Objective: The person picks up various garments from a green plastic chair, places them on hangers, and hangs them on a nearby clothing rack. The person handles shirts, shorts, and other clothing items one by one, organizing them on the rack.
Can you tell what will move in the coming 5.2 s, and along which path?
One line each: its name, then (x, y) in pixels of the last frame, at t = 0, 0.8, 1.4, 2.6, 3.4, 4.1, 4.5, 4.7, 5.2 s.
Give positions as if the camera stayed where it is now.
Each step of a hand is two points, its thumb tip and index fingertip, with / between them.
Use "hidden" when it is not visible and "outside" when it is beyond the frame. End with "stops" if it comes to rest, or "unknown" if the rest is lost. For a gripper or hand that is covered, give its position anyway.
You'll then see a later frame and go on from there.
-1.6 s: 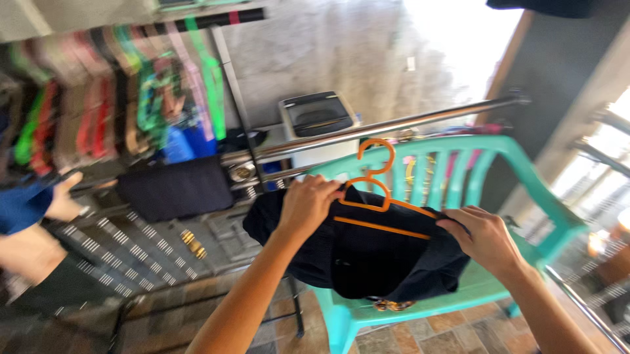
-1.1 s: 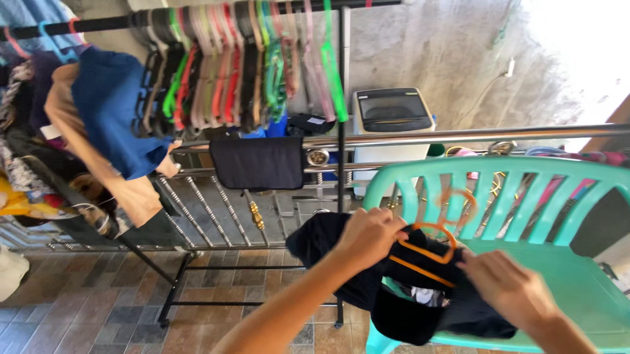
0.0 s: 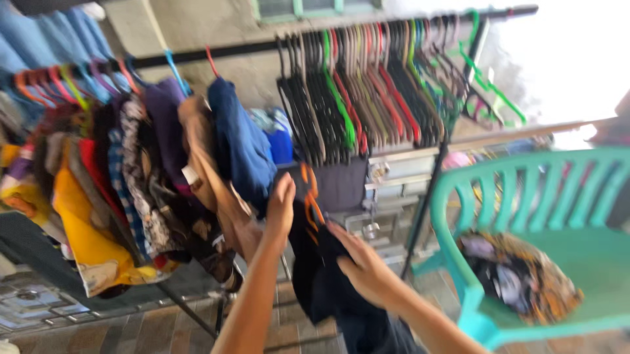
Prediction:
dark navy shorts: (340, 290) (288, 170) (241, 158) hidden hidden hidden hidden hidden hidden
orange plastic hanger: (312, 202) (239, 71) (232, 93) hidden hidden hidden hidden hidden hidden
black printed shorts: (497, 270) (497, 270) (497, 270) (497, 270) (473, 276) outside outside outside outside
left hand: (292, 184)/(290, 173) (247, 118)/(249, 116) (232, 176)/(236, 156) (525, 262)/(525, 255) (501, 277)/(499, 274) (583, 188)/(598, 187) outside outside outside/(597, 177)
right hand: (342, 263)/(331, 224) (273, 115)/(270, 90) (243, 189)/(261, 153) (601, 282)/(598, 265) (554, 267)/(547, 257) outside/(624, 186) outside outside outside

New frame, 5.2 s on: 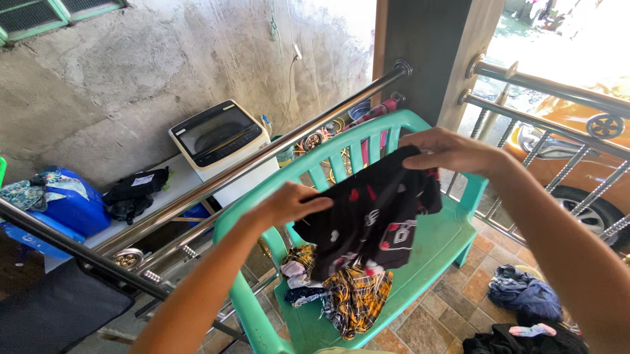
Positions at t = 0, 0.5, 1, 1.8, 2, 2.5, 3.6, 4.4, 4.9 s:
black printed shorts: (372, 218) (348, 149) (333, 215) (330, 235) (344, 241) (347, 220) (317, 262) (335, 263) (347, 255)
left hand: (330, 205)/(314, 209) (303, 166)/(306, 152) (310, 195)/(319, 189) (332, 229)/(331, 209) (347, 238)/(348, 207) (352, 237)/(348, 204) (287, 228)/(301, 224) (324, 240)/(330, 242) (331, 225)/(347, 227)
right hand: (402, 170)/(394, 162) (407, 135)/(403, 117) (358, 162)/(345, 154) (351, 241)/(345, 229) (351, 233)/(347, 227) (346, 225)/(340, 216) (354, 233)/(350, 228) (353, 231)/(349, 225) (370, 238)/(369, 232)

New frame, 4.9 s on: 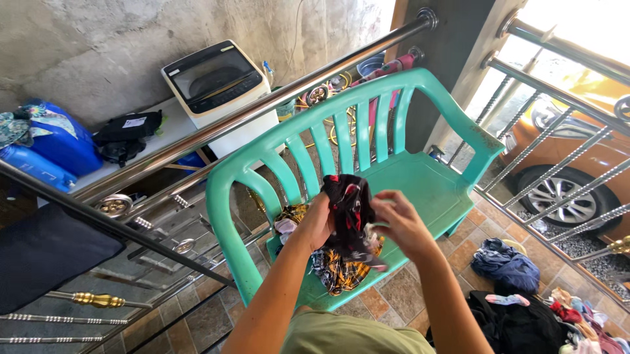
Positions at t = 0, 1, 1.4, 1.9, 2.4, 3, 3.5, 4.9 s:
black printed shorts: (349, 216) (336, 191) (303, 168) (225, 244) (71, 318) (45, 340) (125, 343) (363, 287)
small brown hanger: hidden hidden hidden outside outside outside (147, 253) (361, 230)
left hand: (335, 184)/(352, 187) (335, 163)/(339, 172) (245, 145)/(238, 160) (195, 211)/(197, 200) (24, 256)/(39, 253) outside/(11, 255) (116, 277)/(129, 257) (325, 264)/(320, 258)
right hand: (375, 200)/(375, 194) (360, 134)/(357, 118) (352, 115)/(330, 116) (176, 181)/(162, 170) outside outside (125, 261)/(135, 259) (395, 247)/(376, 235)

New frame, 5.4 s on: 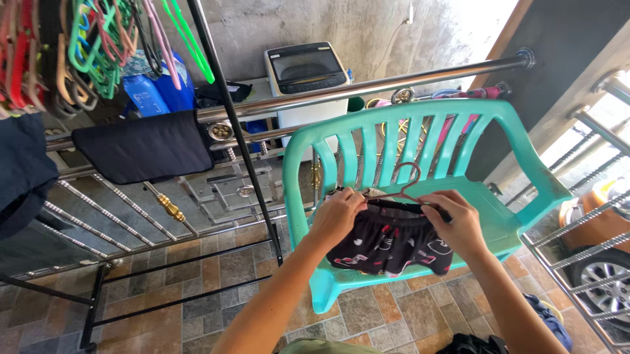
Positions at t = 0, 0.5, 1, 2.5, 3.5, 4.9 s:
black printed shorts: (392, 241) (363, 226) (292, 242) (74, 275) outside outside
small brown hanger: (402, 192) (358, 185) (282, 188) (55, 213) outside outside
left hand: (366, 206)/(362, 202) (323, 201)/(322, 195) (249, 210)/(244, 209) outside outside outside
right hand: (426, 208)/(425, 197) (402, 199)/(400, 193) (313, 203)/(309, 190) (96, 221)/(97, 203) outside outside

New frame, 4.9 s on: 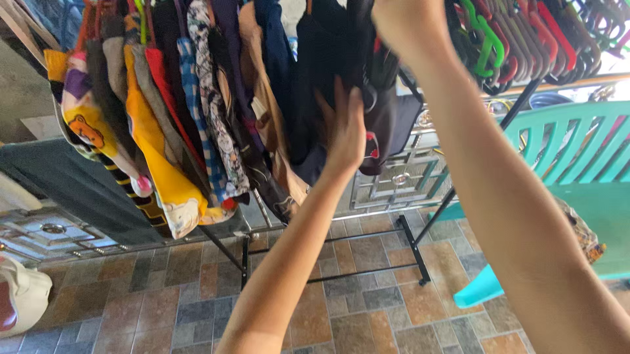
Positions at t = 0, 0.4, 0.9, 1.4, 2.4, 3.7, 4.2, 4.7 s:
black printed shorts: (379, 108) (367, 91) (341, 73) (332, 74) hidden hidden hidden hidden
yellow plaid garment: (586, 241) (586, 241) (586, 241) (586, 241) (586, 241) (571, 195) (577, 194) outside
light pink garment: hidden hidden (519, 198) (519, 198) (519, 198) (494, 213) (547, 210) outside
left hand: (357, 95)/(337, 76) (373, 105)/(345, 85) (382, 132)/(340, 106) (465, 216)/(446, 180) (624, 182)/(598, 165) (506, 218)/(499, 205) (553, 196)/(545, 202) outside/(629, 119)
right hand: (387, 19)/(377, 12) (352, 16)/(350, 18) (335, 74)/(354, 21) (500, 205)/(517, 178) outside (605, 203)/(602, 199) (582, 216)/(583, 197) outside

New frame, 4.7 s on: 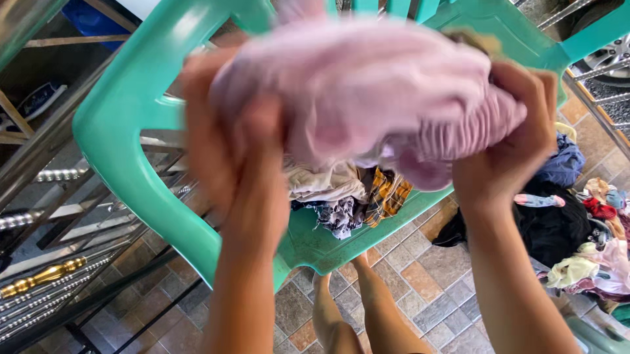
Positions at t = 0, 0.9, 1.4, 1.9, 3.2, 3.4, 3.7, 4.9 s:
light pink garment: (369, 88) (351, 99) (449, 263) stops
grey leopard-print shorts: (338, 214) (360, 178) (360, 306) outside (379, 97) (330, 191) (431, 191) outside
left hand: (270, 115)/(262, 86) (316, 207)/(292, 188) (314, 328)/(282, 219) (269, 279)/(156, 150) (224, 229)/(237, 188) (181, 128)/(199, 107) outside/(4, 121) outside
right hand: (454, 106)/(481, 85) (431, 142)/(408, 132) (445, 186)/(522, 129) (298, 298)/(242, 263) (564, 126)/(523, 108) (503, 57)/(447, 56) unknown

